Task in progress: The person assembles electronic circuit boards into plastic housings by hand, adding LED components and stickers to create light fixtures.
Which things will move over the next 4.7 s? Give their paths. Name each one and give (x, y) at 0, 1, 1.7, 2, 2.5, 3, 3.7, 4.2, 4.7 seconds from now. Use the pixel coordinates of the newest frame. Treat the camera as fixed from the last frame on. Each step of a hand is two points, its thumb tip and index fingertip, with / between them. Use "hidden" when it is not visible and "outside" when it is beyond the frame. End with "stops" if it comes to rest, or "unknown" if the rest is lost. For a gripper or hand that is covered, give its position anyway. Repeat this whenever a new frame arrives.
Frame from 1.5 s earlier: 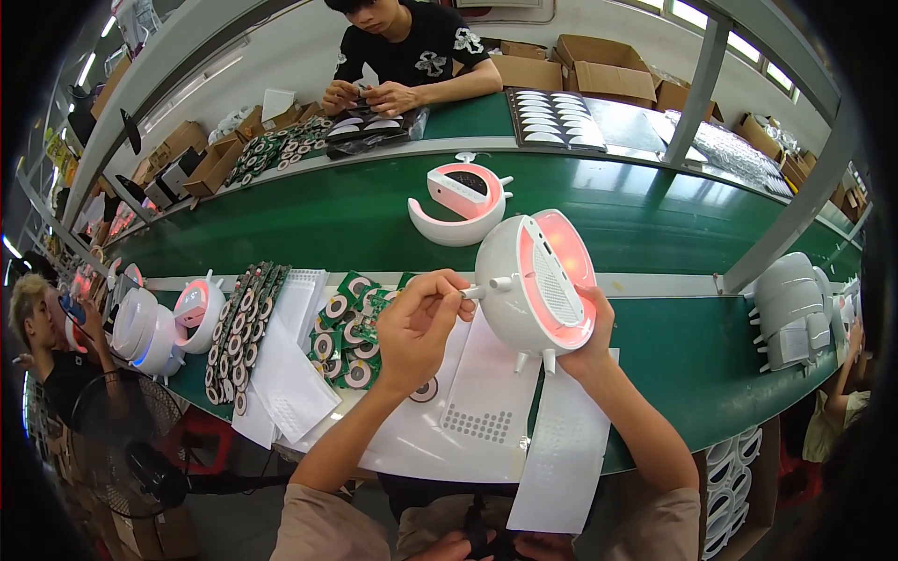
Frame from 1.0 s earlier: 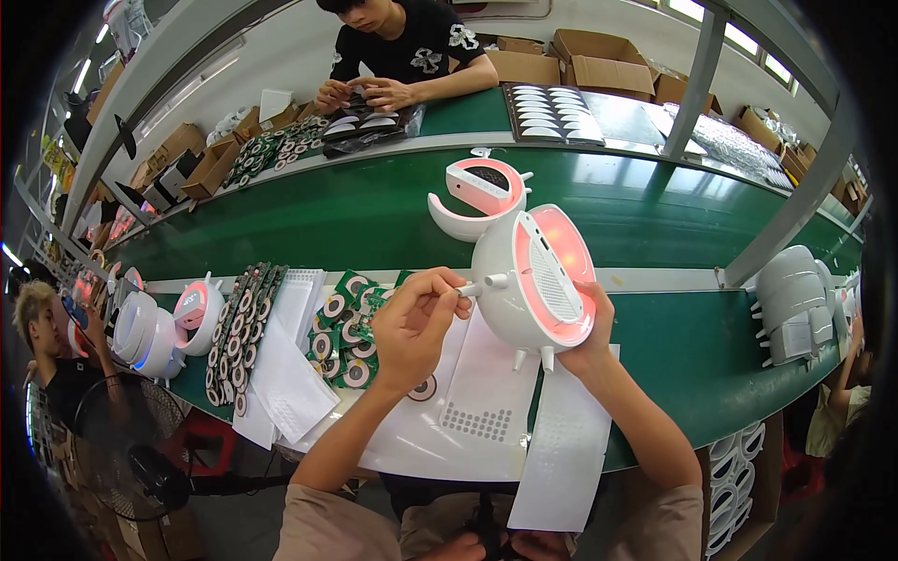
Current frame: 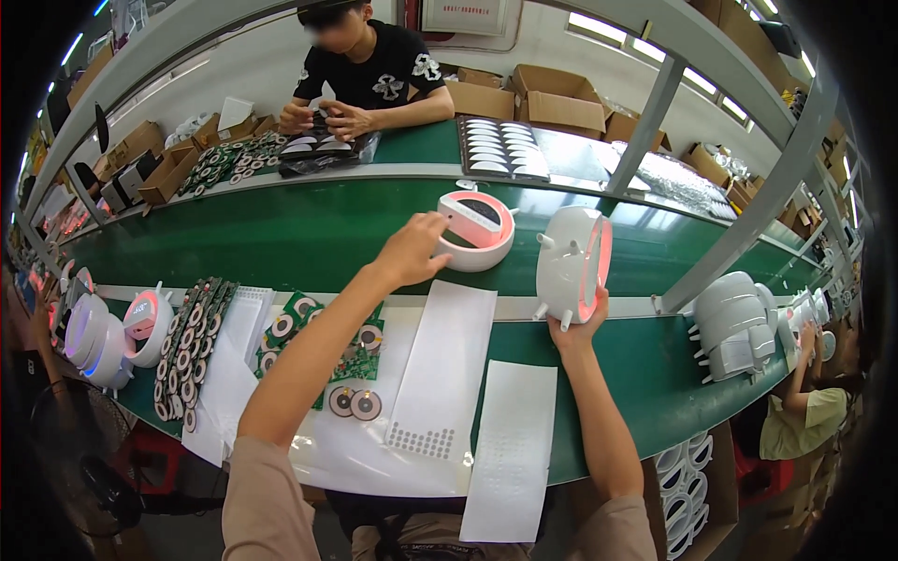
white G-shaped lamp with pink light: (574, 266) (548, 265) (515, 281) (509, 283) (505, 285) (500, 289) (546, 263) (532, 269) (514, 282)
white G-shaped lamp with pink light: (473, 231) (467, 346) stops
left hand: (448, 255)/(446, 228) (425, 397)/(431, 381) (432, 437)/(433, 430) (445, 357)/(446, 350) (455, 355)/(459, 346) (455, 361)/(455, 351) (450, 431)/(446, 426) (452, 433)/(446, 427) (472, 348)/(479, 344)
right hand: (598, 281)/(575, 265) (590, 276)/(567, 256) (559, 290)/(531, 273) (559, 290)/(523, 275) (556, 291)/(515, 277) (554, 294)/(513, 280) (587, 278)/(560, 258) (573, 283)/(542, 263) (561, 292)/(525, 275)

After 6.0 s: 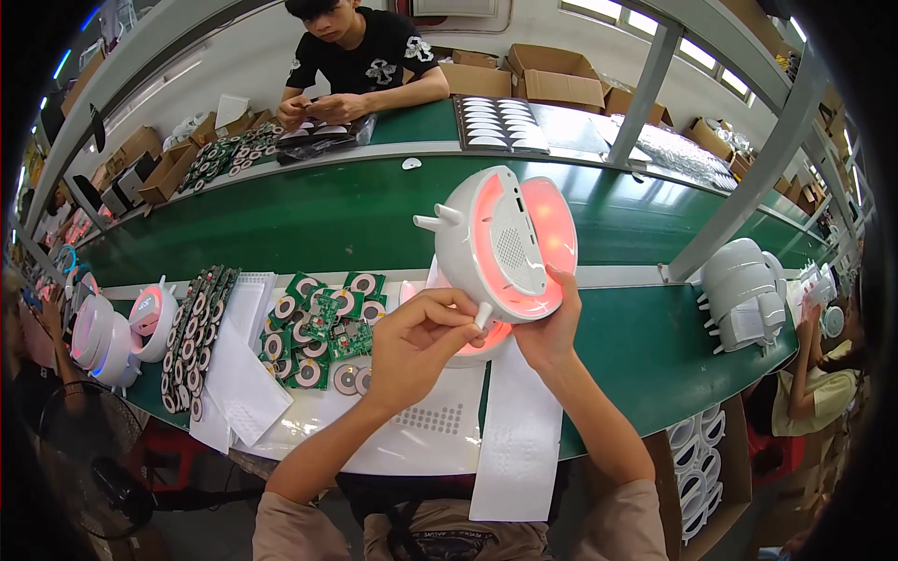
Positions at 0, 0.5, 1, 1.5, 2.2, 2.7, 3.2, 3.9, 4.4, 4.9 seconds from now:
white G-shaped lamp with pink light: (505, 245) (503, 246) (530, 194) (544, 183) (659, 225) stops
white G-shaped lamp with pink light: (463, 320) (463, 320) (463, 320) (463, 320) (463, 320) (463, 320) (463, 320) (458, 303) (498, 246) (523, 250)
left hand: (470, 333)/(471, 319) (480, 343)/(475, 314) (364, 267)/(367, 263) (396, 292)/(395, 287) (418, 307)/(415, 304) (334, 284)/(330, 282) (363, 364)/(364, 357) (404, 406)/(403, 400) (405, 402)/(404, 396) (418, 361)/(421, 355)
right hand: (553, 263)/(518, 248) (558, 261)/(524, 245) (533, 229)/(560, 210) (499, 223)/(509, 194) (507, 280)/(506, 263) (499, 308)/(497, 280) (473, 380)/(467, 349) (472, 370)/(471, 343) (535, 306)/(531, 269) (584, 265)/(551, 254)

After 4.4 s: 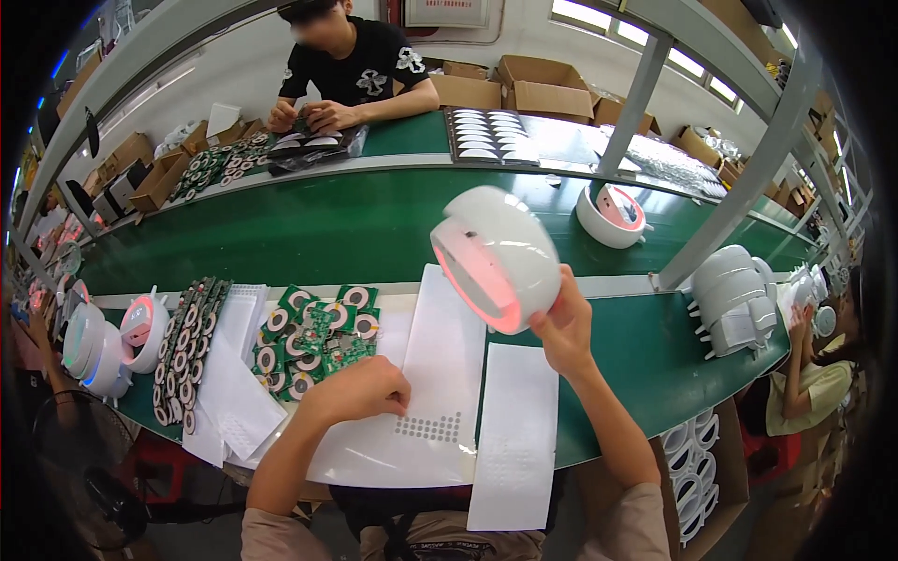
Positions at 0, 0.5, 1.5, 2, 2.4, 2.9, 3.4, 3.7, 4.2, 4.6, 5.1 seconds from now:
white G-shaped lamp with pink light: (495, 259) (520, 262) (488, 280) (501, 268) (521, 258) (485, 291) (527, 258) (519, 261) (492, 281) (476, 296) (474, 298)
left hand: (401, 414)/(400, 408) (415, 374)/(417, 368) (396, 317)/(402, 310) (400, 317)/(396, 314) (435, 351)/(434, 345) (409, 329)/(406, 308) (462, 415)/(461, 408) (462, 422)/(460, 419) (404, 329)/(405, 319) stops
right hand: (530, 318)/(526, 281) (578, 276)/(545, 265) (542, 291)/(510, 278) (556, 281)/(524, 267) (572, 274)/(542, 262) (537, 296)/(505, 288) (575, 272)/(546, 262) (571, 275)/(542, 264) (544, 289)/(515, 276) (528, 299)/(499, 288) (527, 300)/(497, 291)

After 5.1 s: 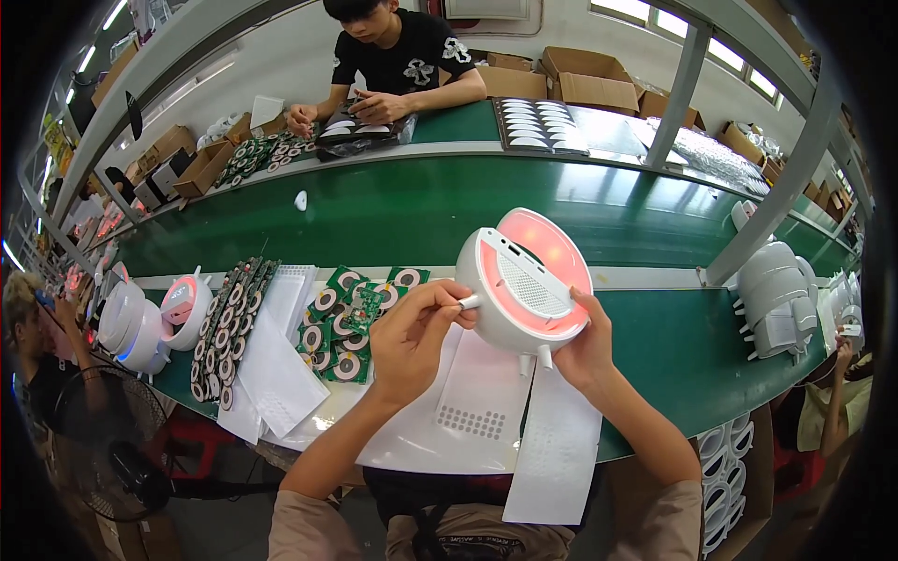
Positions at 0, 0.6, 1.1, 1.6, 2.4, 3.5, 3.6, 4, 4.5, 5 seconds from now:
white G-shaped lamp with pink light: (523, 283) (538, 269) (567, 249) (556, 260) (538, 274) (565, 255) (559, 257) (553, 267) (542, 273) (530, 279)
left hand: (451, 308)/(457, 300) (441, 294)/(436, 284) (489, 414)/(487, 409) (488, 417)/(491, 412) (512, 356)/(513, 349) (492, 419)/(491, 411) (491, 421)/(489, 414) (504, 404)/(505, 397) (511, 351)/(517, 346) (511, 350)/(514, 342)
right hand: (577, 287)/(546, 278) (588, 276)/(559, 266) (616, 262)/(589, 251) (606, 268)/(577, 259) (590, 283)/(556, 277) (612, 267)/(583, 261) (607, 268)/(578, 261) (598, 276)/(570, 268) unknown

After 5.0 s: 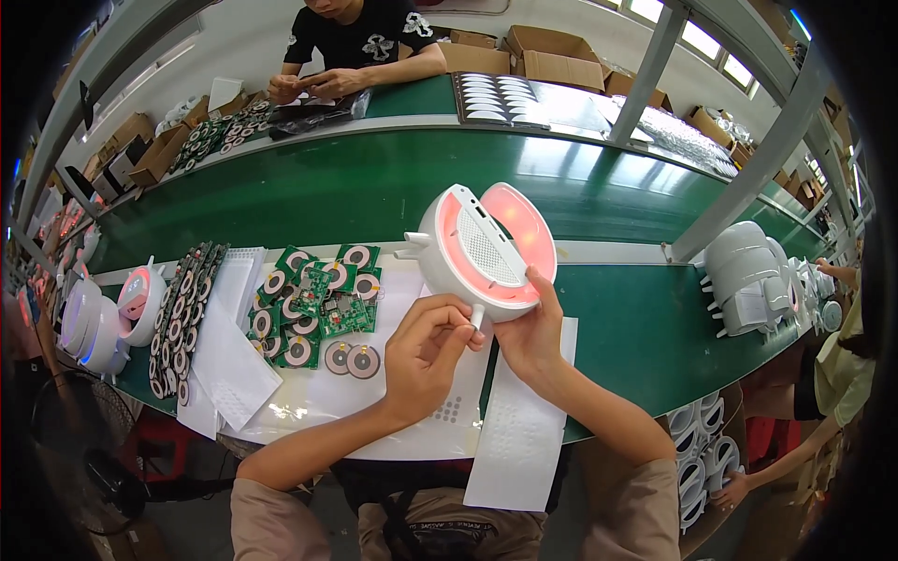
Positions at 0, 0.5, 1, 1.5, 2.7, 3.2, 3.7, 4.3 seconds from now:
white G-shaped lamp with pink light: (485, 254) (475, 246) (482, 234) (414, 262) (439, 264) (474, 188) (502, 170) (512, 179)
left hand: (466, 329)/(468, 321) (472, 338)/(466, 323) (406, 312)/(428, 264) (374, 284)/(377, 229) (378, 254)/(390, 228) (305, 225)/(314, 213) (310, 264)/(306, 264) (330, 290)/(329, 284)
right hand: (535, 265)/(505, 256) (541, 266)/(510, 255) (504, 304)/(534, 275) (482, 332)/(507, 289) (483, 302)/(516, 243) (523, 204)/(541, 192) (545, 174)/(554, 176) (472, 340)/(462, 319)

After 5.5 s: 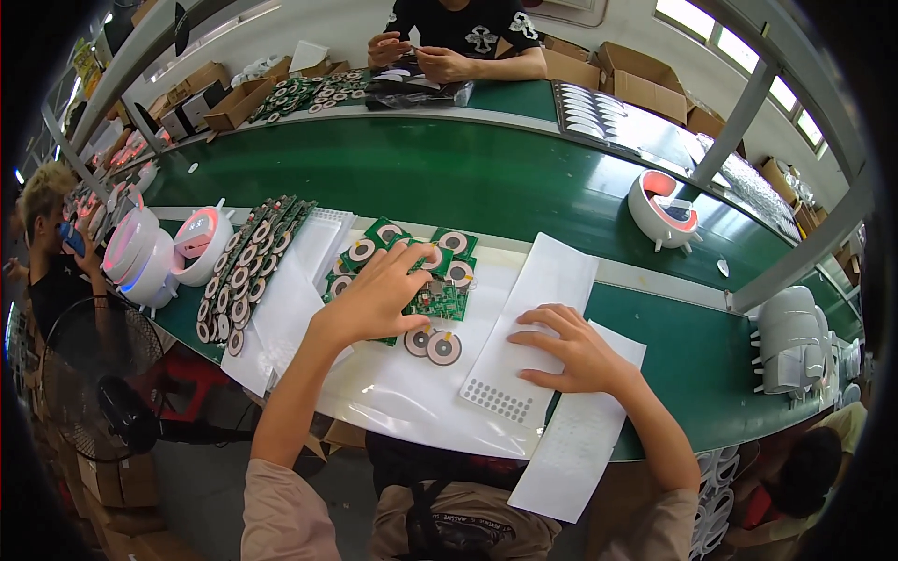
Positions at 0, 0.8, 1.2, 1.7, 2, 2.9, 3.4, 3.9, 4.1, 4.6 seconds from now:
green circuit board with wired coil: (439, 300) (558, 269) (585, 312) (592, 323) (540, 291) (525, 265) (546, 297) (565, 305) (562, 302) (506, 252)
round white adhesive backing paper: hidden hidden hidden hidden hidden hidden hidden hidden (571, 309) (625, 232)
left hand: (423, 319)/(426, 283) (556, 297)/(541, 255) (562, 320)/(563, 293) (564, 334)/(572, 297) (550, 314)/(544, 282) (545, 299)/(526, 240) (557, 338)/(570, 282) (555, 340)/(578, 298) (556, 329)/(572, 284) (476, 226)/(497, 220)
right hand: (527, 374)/(517, 342) (599, 290)/(589, 282) (600, 335)/(600, 322) (586, 338)/(585, 323) (569, 324)/(565, 316) (576, 313)/(570, 296) (579, 311)/(573, 302) (572, 316)/(566, 306) (580, 310)/(573, 302) (621, 277)/(628, 250)

